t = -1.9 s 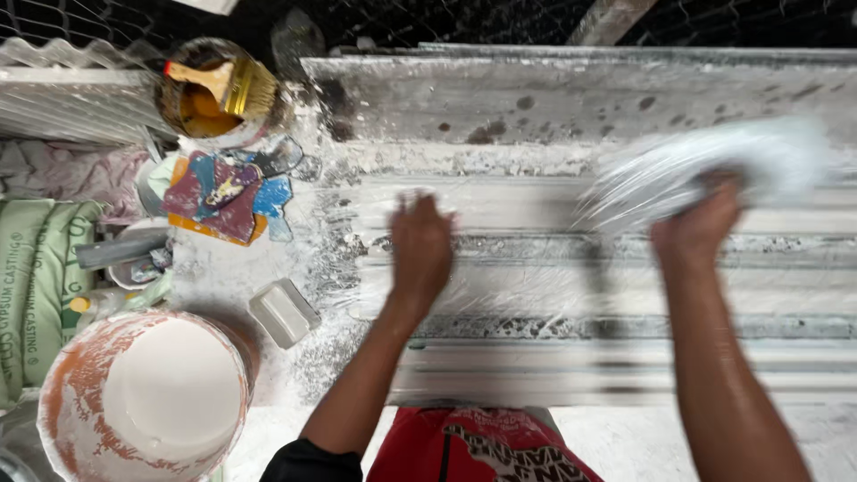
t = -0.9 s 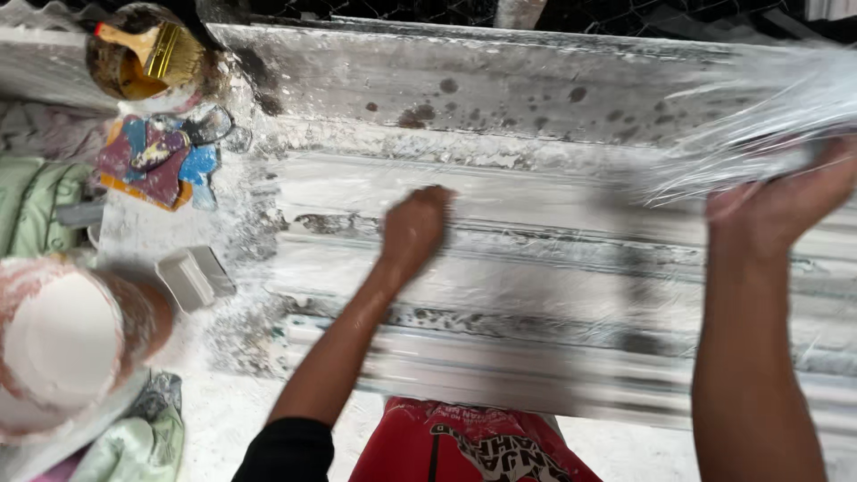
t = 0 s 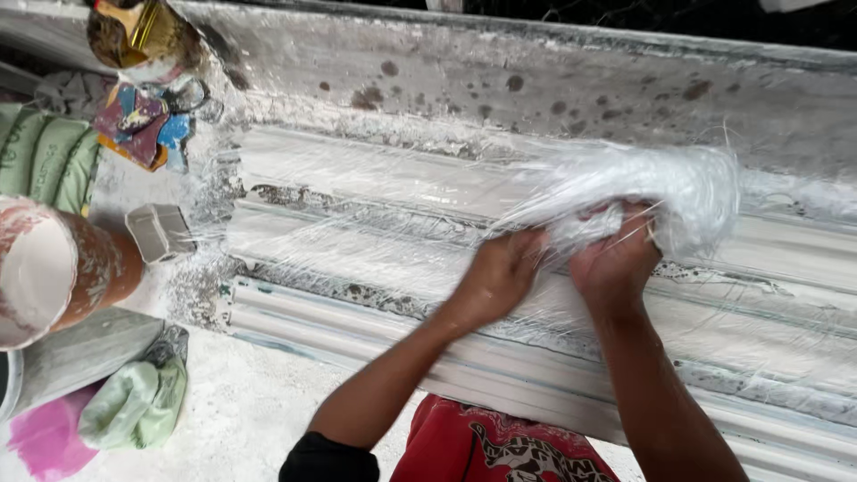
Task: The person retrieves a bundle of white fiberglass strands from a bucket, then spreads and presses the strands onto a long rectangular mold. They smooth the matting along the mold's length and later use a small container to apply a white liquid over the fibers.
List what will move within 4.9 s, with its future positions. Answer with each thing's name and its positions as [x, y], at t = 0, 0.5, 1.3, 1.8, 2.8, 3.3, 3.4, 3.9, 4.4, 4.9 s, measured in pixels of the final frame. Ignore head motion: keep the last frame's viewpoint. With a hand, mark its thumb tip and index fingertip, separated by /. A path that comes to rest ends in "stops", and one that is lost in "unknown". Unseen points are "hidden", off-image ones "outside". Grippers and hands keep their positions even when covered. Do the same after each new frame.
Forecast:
bundle of white fiberglass strands: [636, 187] [813, 194] outside outside outside outside outside [756, 211] outside outside
left hand: [524, 247]/[536, 233] [538, 239]/[522, 202] [625, 274]/[633, 270] [661, 240]/[628, 212] [535, 196]/[529, 179] [434, 171]/[425, 175] [400, 168]/[389, 174] [661, 264]/[663, 242] [743, 268]/[709, 229] [770, 239]/[747, 245]
right hand: [733, 186]/[708, 182] [842, 220]/[826, 206] outside outside outside/[854, 177] outside outside [780, 224]/[764, 213] outside outside

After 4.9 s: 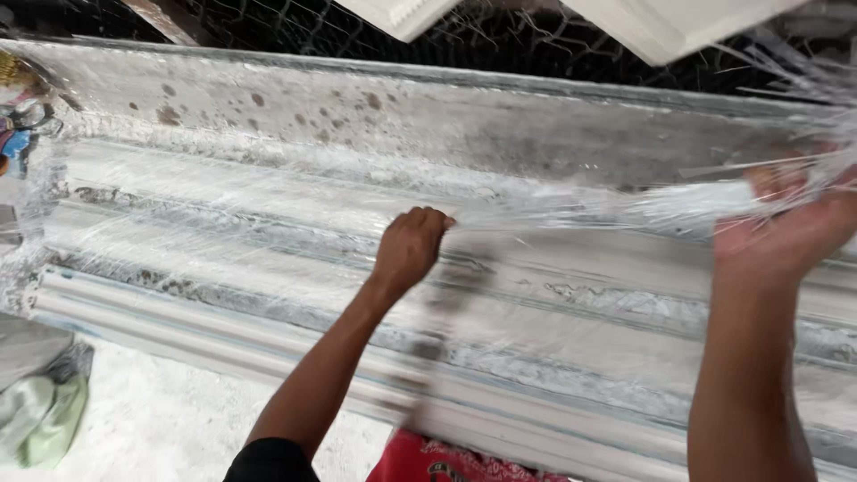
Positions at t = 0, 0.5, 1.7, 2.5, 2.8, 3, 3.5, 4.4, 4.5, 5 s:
bundle of white fiberglass strands: [797, 181] [825, 192] [816, 195] outside [836, 262] outside outside outside outside outside
left hand: [449, 221]/[440, 227] [383, 220]/[377, 226] [353, 214]/[346, 223] [506, 240]/[507, 241] [653, 302]/[631, 267] [652, 287]/[642, 292] [733, 324]/[719, 311] [656, 276]/[629, 269] [707, 290]/[675, 257] [694, 265]/[670, 257]
right hand: outside/[824, 161] outside/[821, 199] [840, 225]/[791, 228] outside [825, 280]/[804, 258] outside outside outside outside outside

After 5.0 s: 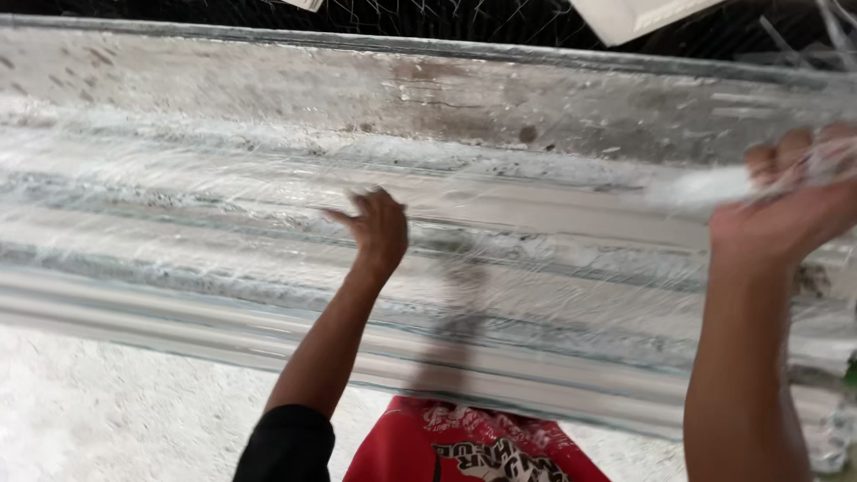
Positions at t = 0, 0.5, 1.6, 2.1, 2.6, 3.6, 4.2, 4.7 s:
bundle of white fiberglass strands: [803, 167] [823, 163] [832, 204] [819, 213] outside outside outside outside
left hand: [394, 185]/[383, 181] [491, 212]/[491, 214] [603, 245]/[600, 252] [696, 263]/[689, 266] [749, 255]/[729, 247] [595, 229]/[585, 231] [767, 258]/[754, 261] outside
right hand: outside/[823, 160] outside/[824, 149] [817, 224]/[780, 208] [825, 217]/[772, 207] outside outside outside outside

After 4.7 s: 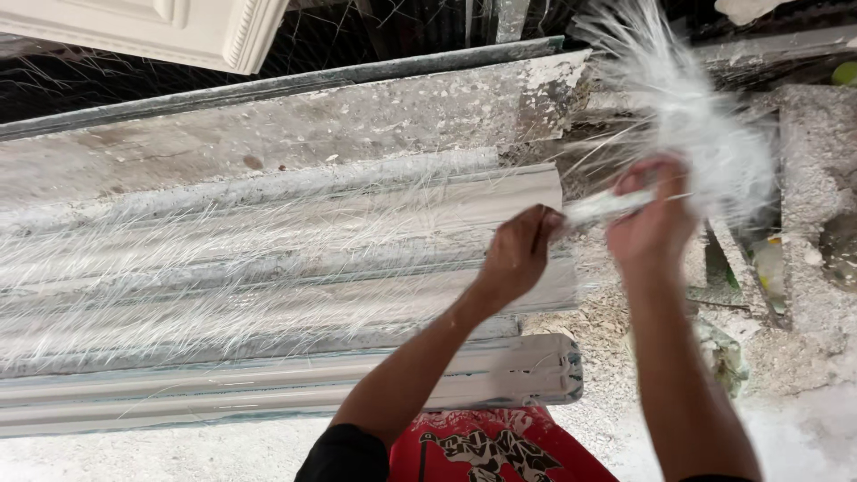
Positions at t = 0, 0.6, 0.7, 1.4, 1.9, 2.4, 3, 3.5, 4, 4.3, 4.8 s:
bundle of white fiberglass strands: [696, 147] outside outside [721, 145] outside outside [757, 85] [593, 96] [307, 181] [218, 142] [243, 158]
left hand: [557, 215]/[559, 226] [500, 195]/[489, 208] [495, 197]/[483, 210] [503, 212]/[497, 191] [503, 198]/[494, 202] [485, 195]/[470, 186] [393, 218]/[396, 221] [257, 215]/[255, 229] [198, 246]/[203, 236] [121, 244]/[138, 243] [48, 251]/[57, 249]
right hand: [666, 158]/[663, 167] outside outside [686, 169]/[662, 189] outside [844, 174]/[810, 185] [722, 99]/[695, 108] [584, 119]/[565, 129] [301, 203]/[295, 199] [252, 129]/[267, 109] [243, 134]/[247, 157]

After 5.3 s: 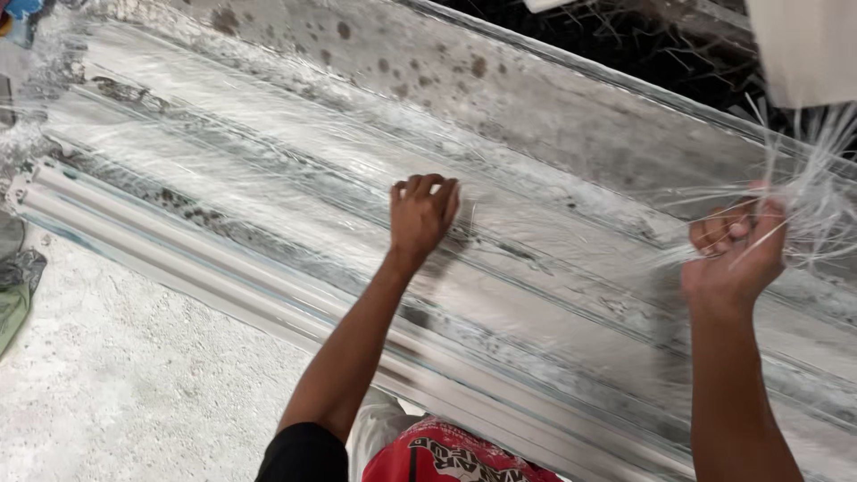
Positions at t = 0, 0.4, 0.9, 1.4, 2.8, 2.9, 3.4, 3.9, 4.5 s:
bundle of white fiberglass strands: [797, 208] [574, 139] [423, 115] [594, 158] outside outside outside hidden hidden
left hand: [455, 190]/[452, 182] [346, 149]/[345, 147] [318, 150]/[339, 163] [201, 57]/[194, 23] outside outside outside outside outside
right hand: [774, 204]/[749, 210] [566, 152]/[549, 172] [442, 113]/[422, 123] [597, 173]/[588, 155] outside outside outside outside outside

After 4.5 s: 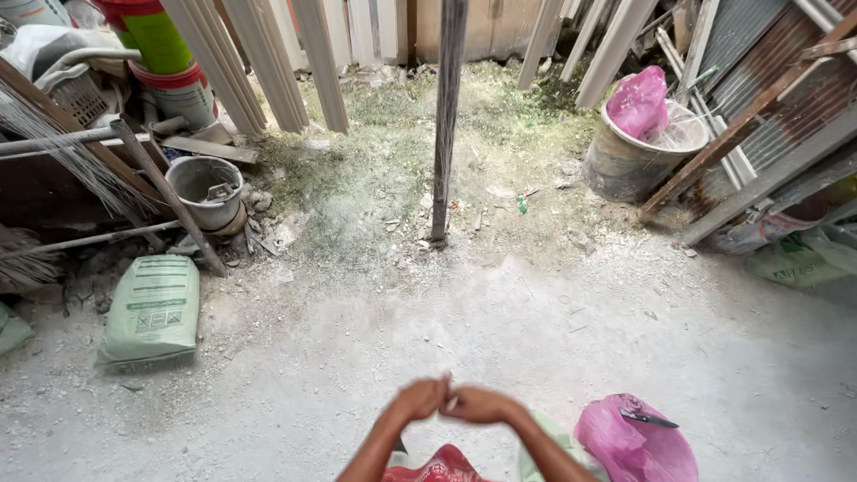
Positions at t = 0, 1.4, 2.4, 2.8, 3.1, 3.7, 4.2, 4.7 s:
long thin white fiberglass strand: [453, 94] outside [364, 165] [199, 305] [18, 478] outside outside outside
left hand: [452, 377]/[451, 397] outside [334, 127]/[348, 135] [105, 307]/[129, 303] outside outside outside unknown
right hand: [443, 411]/[437, 401] [514, 21]/[508, 14] [391, 161]/[389, 161] [272, 277]/[277, 279] [143, 366]/[156, 364] outside outside outside

